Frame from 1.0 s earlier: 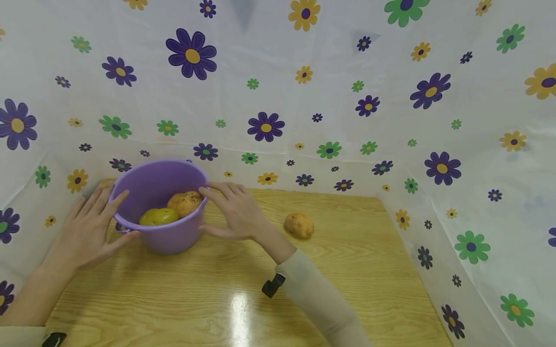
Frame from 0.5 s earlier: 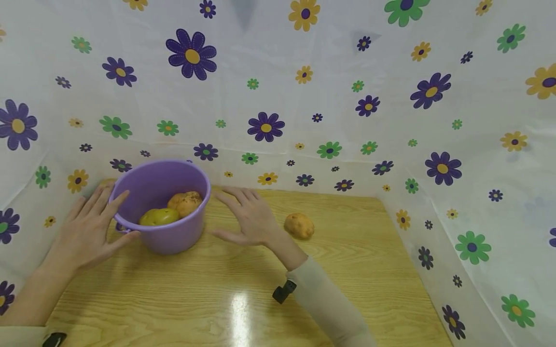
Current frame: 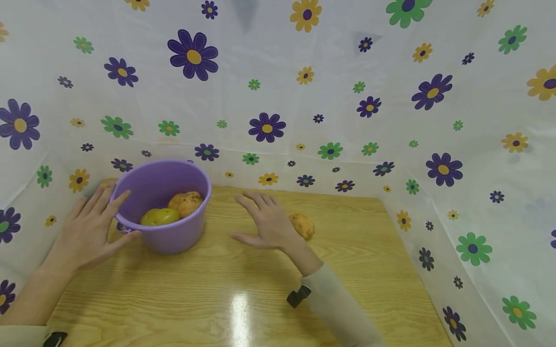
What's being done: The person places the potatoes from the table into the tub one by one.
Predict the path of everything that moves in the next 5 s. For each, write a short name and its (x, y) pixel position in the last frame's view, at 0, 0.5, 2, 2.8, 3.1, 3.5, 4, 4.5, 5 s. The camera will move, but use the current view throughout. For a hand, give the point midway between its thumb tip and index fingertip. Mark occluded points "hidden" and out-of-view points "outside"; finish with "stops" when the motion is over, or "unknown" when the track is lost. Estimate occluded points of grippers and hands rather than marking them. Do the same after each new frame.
right hand: (237, 215) (253, 215) (289, 217) (295, 220) stops

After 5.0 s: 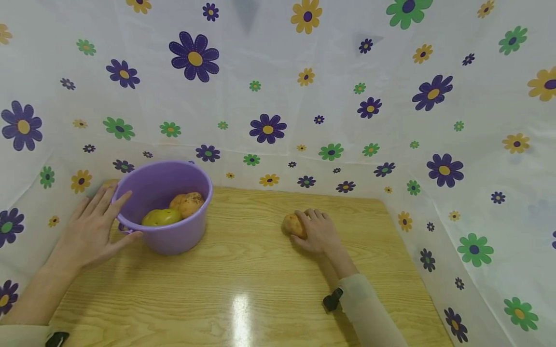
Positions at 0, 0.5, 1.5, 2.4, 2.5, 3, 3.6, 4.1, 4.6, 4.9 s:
yellow-brown potato: (295, 226) (290, 223) (278, 219) (266, 216) (265, 215) (255, 210) (241, 202) (226, 193) (208, 190) (199, 190)
right hand: (294, 222) (290, 220) (279, 216) (267, 213) (266, 212) (256, 207) (242, 200) (228, 191) (211, 190) (202, 189)

